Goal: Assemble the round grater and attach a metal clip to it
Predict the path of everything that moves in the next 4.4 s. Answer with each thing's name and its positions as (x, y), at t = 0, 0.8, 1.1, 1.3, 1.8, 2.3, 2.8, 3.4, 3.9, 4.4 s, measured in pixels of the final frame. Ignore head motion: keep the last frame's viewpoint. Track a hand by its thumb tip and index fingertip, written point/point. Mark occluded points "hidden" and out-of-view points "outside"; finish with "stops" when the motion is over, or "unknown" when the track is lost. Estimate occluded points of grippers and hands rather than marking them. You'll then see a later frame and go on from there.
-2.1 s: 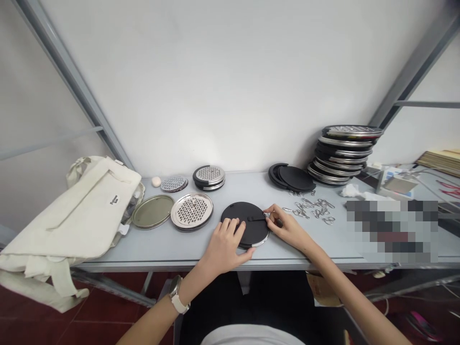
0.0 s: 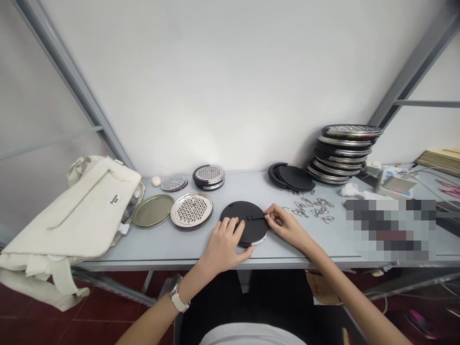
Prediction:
right hand: (267, 217)/(266, 216) (268, 212)/(267, 214) (270, 210)/(270, 213) (270, 209)/(272, 214) (267, 212)/(264, 212) (266, 217)/(260, 212) (266, 216)/(259, 212) (266, 214)/(263, 211) (268, 211)/(264, 214) (267, 214)/(259, 209)

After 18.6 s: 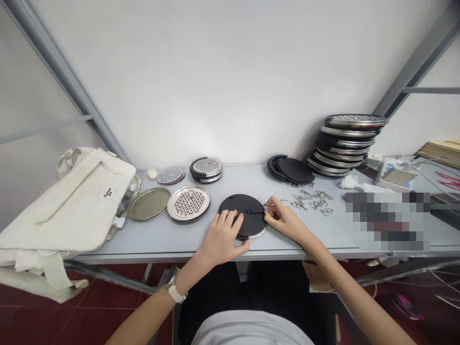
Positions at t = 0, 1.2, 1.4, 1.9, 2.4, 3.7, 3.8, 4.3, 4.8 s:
right hand: (265, 213)/(266, 209) (265, 213)/(267, 209) (265, 213)/(267, 209) (264, 213)/(267, 209) (264, 213)/(265, 207) (265, 206)/(265, 208) stops

